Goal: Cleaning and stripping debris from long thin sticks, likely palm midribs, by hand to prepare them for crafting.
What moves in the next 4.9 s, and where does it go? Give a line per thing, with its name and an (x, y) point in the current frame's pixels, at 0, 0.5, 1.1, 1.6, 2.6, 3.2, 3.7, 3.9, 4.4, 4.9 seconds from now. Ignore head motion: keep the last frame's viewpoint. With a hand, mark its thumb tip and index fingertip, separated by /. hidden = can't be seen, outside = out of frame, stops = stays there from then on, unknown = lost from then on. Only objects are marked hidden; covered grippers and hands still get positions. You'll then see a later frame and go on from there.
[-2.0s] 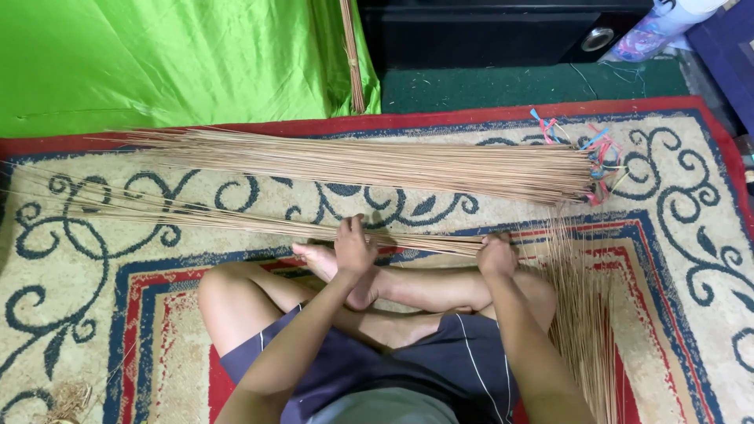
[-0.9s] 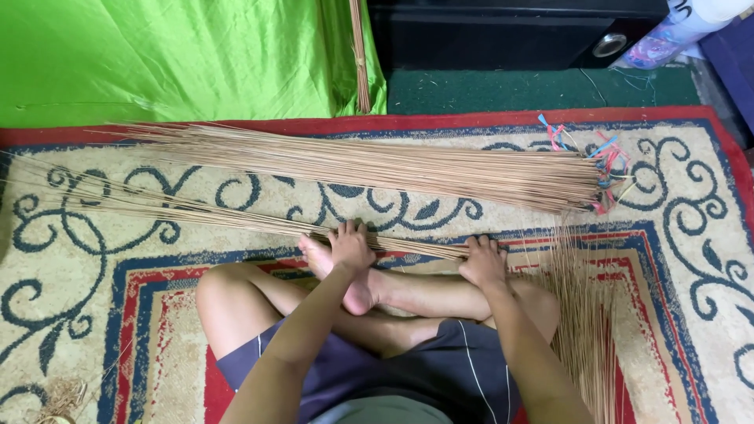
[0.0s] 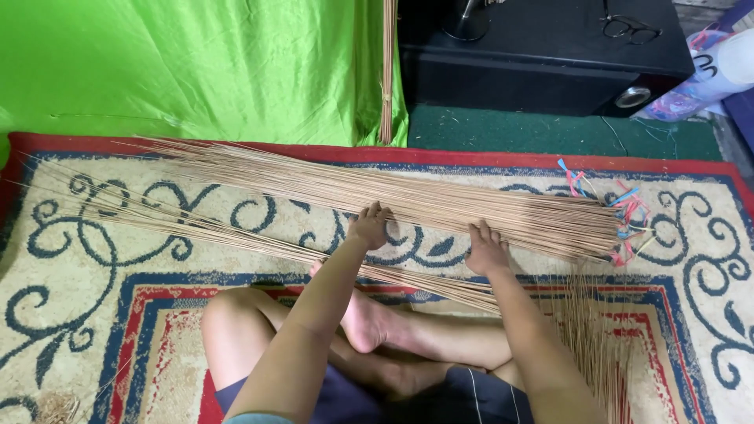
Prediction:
single long thin palm stick: hidden hidden hidden (346, 248) (367, 320) (402, 352) (406, 353) (399, 353) (402, 362) (408, 368)
left hand: (380, 234)/(386, 208) (369, 244)/(368, 231) (370, 248)/(367, 239) (309, 248)/(301, 241) (321, 314)/(287, 309) (333, 342)/(338, 332) (353, 356)/(355, 342) (371, 363)/(371, 349) (362, 364)/(376, 358) (367, 373)/(372, 363)
right hand: (466, 253)/(473, 225) (470, 256)/(473, 243) (465, 255)/(465, 246) (484, 282)/(486, 278) (555, 360)/(551, 356) (519, 378)/(507, 368) (522, 378)/(510, 368) (524, 381)/(513, 372) (536, 392)/(523, 385) (526, 396)/(516, 388)

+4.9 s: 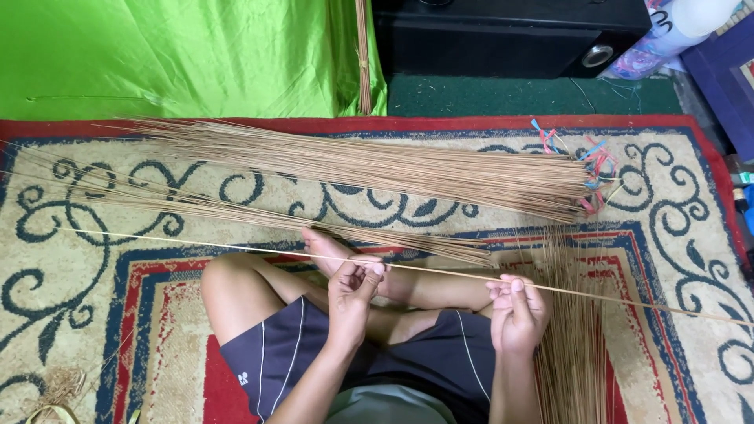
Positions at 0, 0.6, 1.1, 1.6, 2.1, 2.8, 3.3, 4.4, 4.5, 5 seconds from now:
single long thin palm stick: (412, 267) (416, 272) (421, 277) (422, 278) (420, 279) (408, 281) (411, 284) (412, 286) stops
left hand: (378, 268)/(381, 261) (357, 262)/(374, 271) (368, 267)/(371, 279) (375, 274)/(372, 267) (376, 273)/(373, 271) (389, 285)/(390, 272) (387, 283)/(393, 276) (397, 289)/(396, 283) (391, 284)/(392, 278) (385, 277)/(408, 293)
right hand: (514, 284)/(505, 278) (534, 293)/(524, 284) (530, 297)/(522, 291) (524, 300)/(516, 291) (527, 299)/(519, 291) (536, 298)/(529, 293) (541, 301)/(533, 299) (531, 303)/(523, 298) (525, 304)/(518, 297) (514, 304)/(506, 298)

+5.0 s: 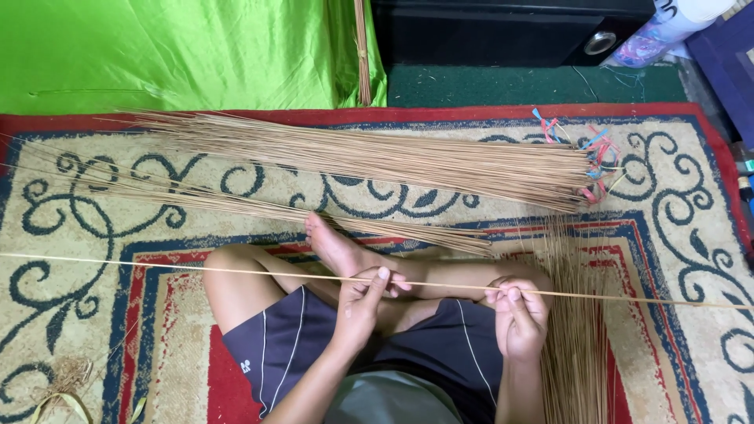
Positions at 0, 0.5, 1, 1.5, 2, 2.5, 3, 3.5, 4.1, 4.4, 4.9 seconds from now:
left hand: (381, 269)/(404, 284) (373, 267)/(384, 286) (383, 277)/(390, 280) (387, 282)/(394, 273) (386, 283)/(396, 283) (375, 291)/(380, 247) (385, 282)/(389, 274) (381, 279)/(384, 277) (371, 276)/(376, 274) (359, 271)/(367, 271) (342, 267)/(350, 265)
right hand: (511, 294)/(503, 287) (526, 293)/(519, 285) (533, 292)/(524, 285) (535, 294)/(528, 286) (538, 294)/(532, 286) (548, 293)/(541, 284) (534, 291)/(526, 285) (530, 293)/(523, 287) (532, 291)/(526, 283) (532, 292)/(526, 284) (541, 298)/(531, 289)

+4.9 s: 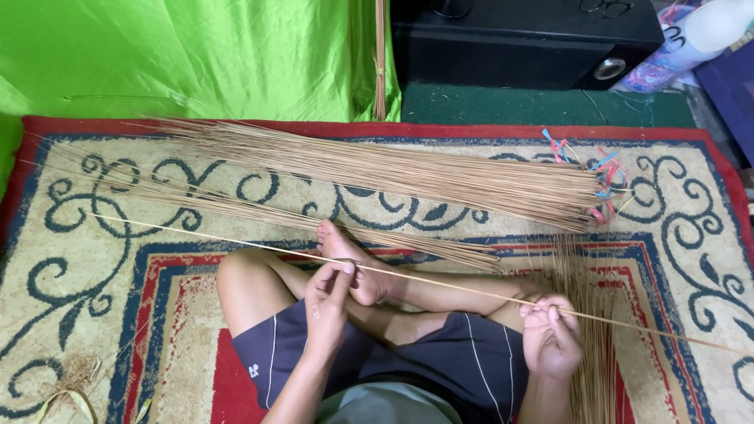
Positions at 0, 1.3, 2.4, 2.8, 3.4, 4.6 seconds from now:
single long thin palm stick: (430, 281) (372, 268) (325, 271) (303, 289) (297, 272) (269, 272)
left hand: (353, 272)/(361, 272) (341, 263)/(348, 260) (344, 275)/(352, 280) (404, 299)/(416, 298) (378, 287)/(393, 286) (383, 292)/(398, 292)
right hand: (549, 311)/(539, 302) (532, 310)/(517, 301) (515, 310)/(495, 307) (478, 309)/(462, 300) (519, 306)/(503, 301) (495, 308)/(478, 304)

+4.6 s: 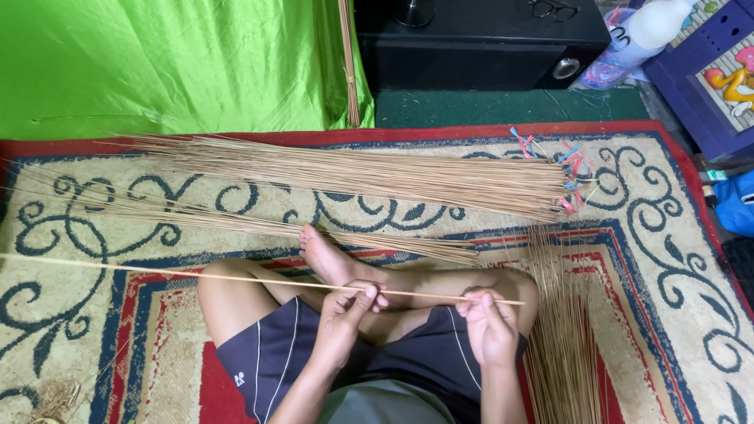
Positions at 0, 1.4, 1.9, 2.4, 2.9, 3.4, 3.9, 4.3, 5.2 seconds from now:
single long thin palm stick: (259, 280) (312, 276) (336, 275) (383, 293) (406, 289) (424, 292) (451, 304) (484, 295) (543, 305)
left hand: (373, 291)/(388, 291) (355, 280)/(373, 278) (341, 276)/(360, 271) (365, 288)/(378, 287) (355, 281)/(368, 280) (353, 280)/(370, 279) (375, 292)/(390, 295) (340, 275)/(358, 273) (354, 279)/(373, 282)
right hand: (483, 299)/(466, 297) (517, 297)/(501, 294) (495, 293)/(484, 289) (492, 295)/(475, 297) (514, 296)/(501, 292) (511, 294)/(496, 294) (491, 299)/(472, 301) (517, 296)/(505, 287) (509, 298)/(496, 292)

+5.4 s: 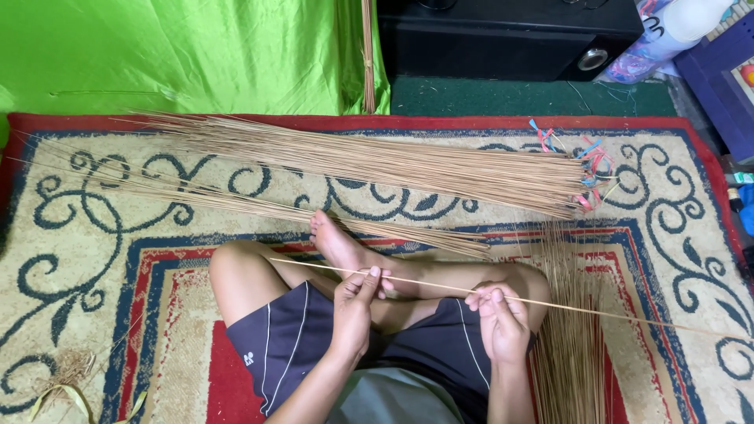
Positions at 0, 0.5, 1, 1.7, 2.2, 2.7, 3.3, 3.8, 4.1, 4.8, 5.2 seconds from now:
single long thin palm stick: (563, 307) (574, 303) (577, 304) (575, 304) (574, 306) (581, 307) (578, 311) (586, 297) (550, 301) (545, 305) (551, 308)
left hand: (374, 271)/(391, 272) (372, 273)/(384, 269) (384, 279)/(388, 275) (385, 283)/(389, 277) (389, 285)/(394, 282) (399, 299)/(408, 292) (395, 291)/(406, 288) (385, 286)/(400, 293) (317, 263)/(333, 273) (284, 254)/(307, 255) (298, 261)/(312, 257)
right hand: (498, 294)/(482, 291) (527, 292)/(514, 288) (529, 293)/(516, 290) (527, 293)/(514, 291) (506, 291)/(494, 286) (481, 293)/(465, 292) (485, 297)/(470, 296) (511, 297)/(496, 296) (563, 300)/(545, 293) (609, 309)/(590, 311) (608, 309)/(591, 310)

